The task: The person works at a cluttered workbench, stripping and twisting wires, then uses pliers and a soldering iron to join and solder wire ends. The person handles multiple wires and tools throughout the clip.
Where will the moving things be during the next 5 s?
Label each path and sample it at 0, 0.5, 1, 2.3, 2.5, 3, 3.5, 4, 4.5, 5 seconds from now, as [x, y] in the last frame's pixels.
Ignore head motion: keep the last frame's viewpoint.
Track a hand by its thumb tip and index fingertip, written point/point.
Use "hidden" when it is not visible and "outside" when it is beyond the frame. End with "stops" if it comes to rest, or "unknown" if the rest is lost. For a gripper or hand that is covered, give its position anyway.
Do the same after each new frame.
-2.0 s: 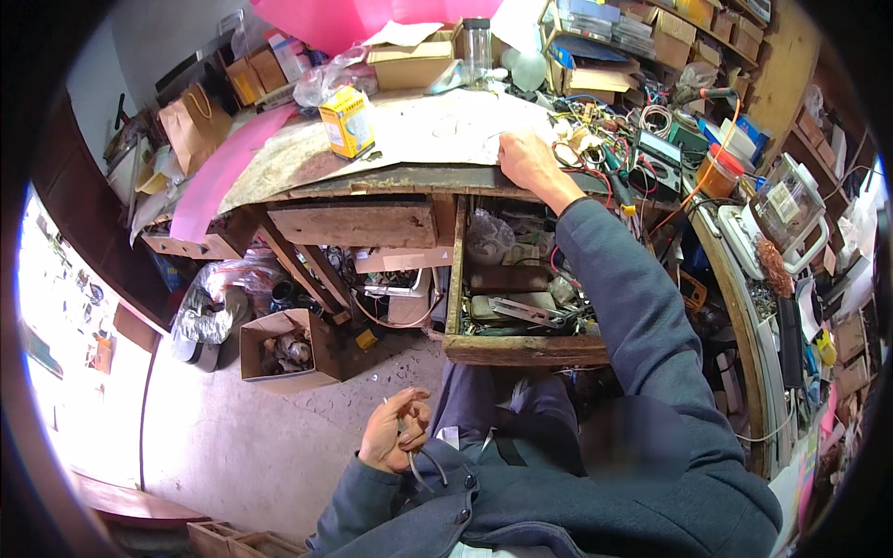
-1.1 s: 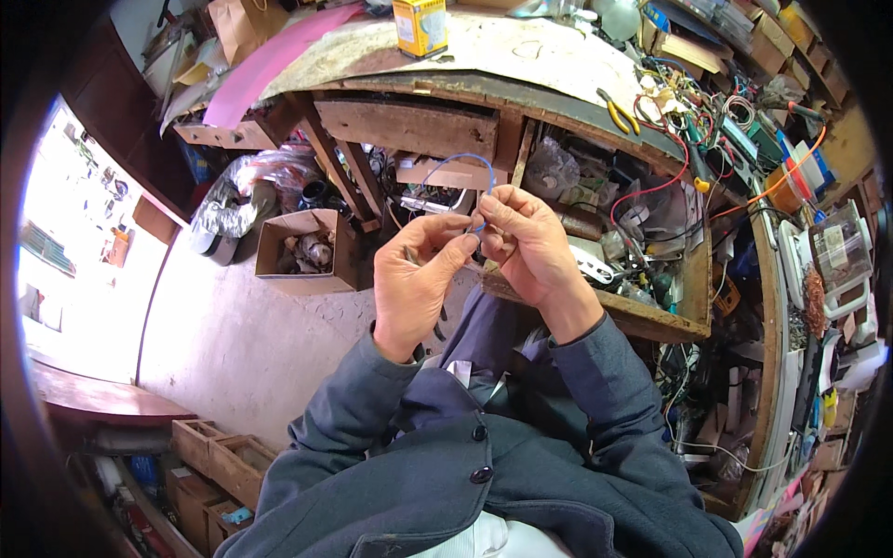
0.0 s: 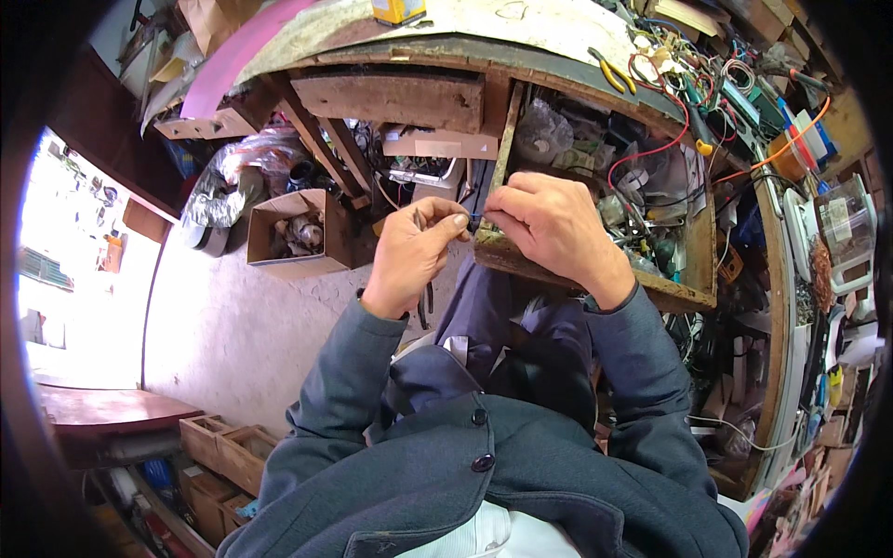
metal needle-nose pliers: [423, 258] [422, 261] hidden [422, 251] [429, 333] [441, 300] [450, 279] [451, 270] stops
thin blue wire: [476, 218] [500, 233] [522, 231] [486, 227] hidden hidden hidden hidden hidden [500, 232]
silver utility knife: [577, 219] [567, 215] [560, 213] [516, 214] [509, 215] [504, 215] [504, 214] [504, 214] [513, 213] [506, 221]
left hand: [460, 215]/[463, 215] [472, 227]/[472, 229] [472, 227]/[469, 231] [466, 226]/[466, 230] [448, 289]/[453, 290] [451, 312]/[455, 304] [456, 290]/[459, 303] [453, 284]/[443, 281] [452, 282]/[449, 274] [456, 282]/[445, 280]
right hand: [493, 218]/[501, 210] [522, 231]/[529, 226] [559, 224]/[567, 206] [499, 227]/[501, 213] [495, 225]/[495, 215] [495, 226]/[503, 220] [494, 227]/[497, 215] [492, 229]/[499, 218] [505, 224]/[510, 201] [521, 232]/[535, 225]

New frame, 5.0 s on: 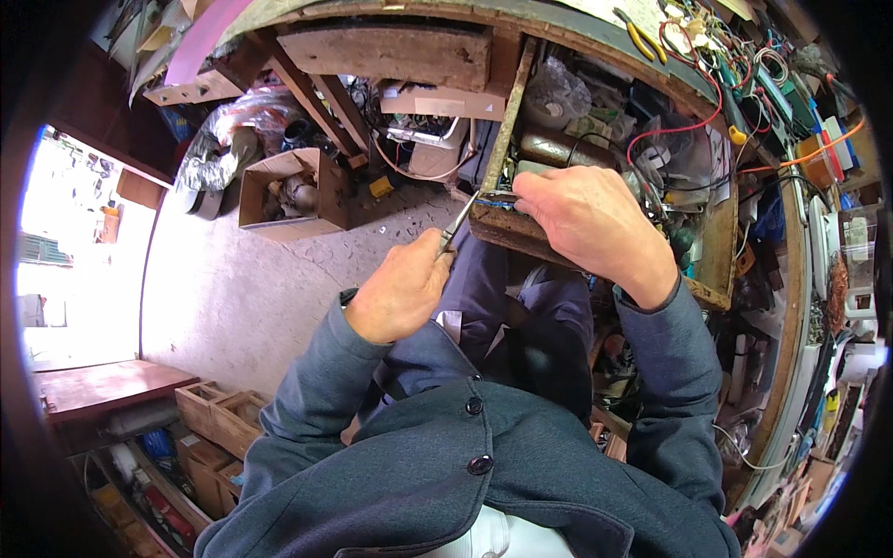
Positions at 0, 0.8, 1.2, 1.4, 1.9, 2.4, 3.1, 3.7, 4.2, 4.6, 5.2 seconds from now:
metal needle-nose pliers: [444, 239] [445, 238] [442, 241] [442, 241] [444, 239] [444, 241] [440, 243] [437, 241] [402, 237] [403, 236] [431, 235]
thin blue wire: [502, 205] hidden hidden hidden hidden [495, 215] [501, 209] [499, 209] [467, 202] [469, 197] [491, 202]
silver utility knife: [509, 197] [496, 202] [493, 204] [495, 205] [494, 207] [493, 210] [504, 206] [505, 205] [503, 207] [510, 201] [503, 203]
left hand: [449, 259]/[438, 255] [448, 257]/[437, 255] [449, 255]/[434, 258] [449, 255]/[433, 257] [449, 256]/[432, 257] [448, 258]/[434, 259] [446, 258]/[436, 260] [443, 256]/[428, 265] [409, 253]/[405, 260] [410, 248]/[402, 256] [433, 252]/[417, 252]
right hand: [526, 208]/[543, 201] [530, 212]/[533, 210] [526, 214]/[533, 212] [528, 217]/[533, 214] [521, 232]/[524, 226] [535, 233]/[527, 223] [542, 223]/[537, 216] [540, 223]/[538, 217] [540, 225]/[538, 218] [548, 219]/[546, 211] [528, 216]/[534, 213]

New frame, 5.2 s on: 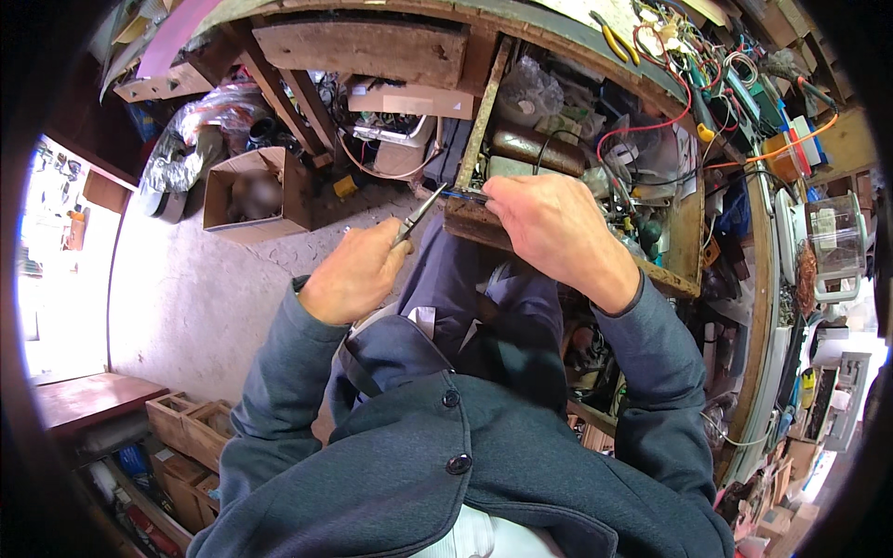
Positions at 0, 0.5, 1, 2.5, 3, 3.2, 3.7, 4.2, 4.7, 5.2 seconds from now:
metal needle-nose pliers: [405, 230] [407, 231] [406, 234] [383, 237] [355, 236] [350, 238] [322, 235] [294, 240] [266, 237] [280, 250]
thin blue wire: [465, 197] [459, 195] [459, 196] [451, 196] [439, 196] [437, 196] [424, 196] [411, 196] [390, 193] [398, 194]
left hand: [407, 247]/[390, 247] [411, 247]/[393, 249] [412, 248]/[394, 251] [393, 248]/[386, 260] [371, 246]/[367, 261] [363, 247]/[360, 261] [333, 248]/[330, 262] [304, 249]/[303, 264] [281, 249]/[280, 262] [289, 260]/[289, 271]

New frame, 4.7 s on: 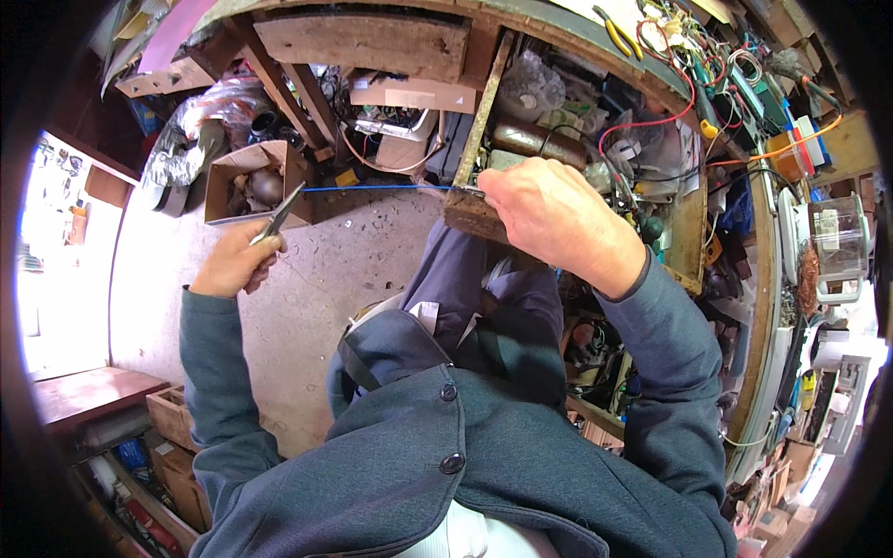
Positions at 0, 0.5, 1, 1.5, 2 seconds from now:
metal needle-nose pliers: [266, 230] [281, 243] [293, 237] stops
thin blue wire: [391, 187] [399, 188] [408, 190] stops
left hand: [281, 242]/[280, 256] [289, 253]/[290, 265] [302, 247]/[296, 259] stops

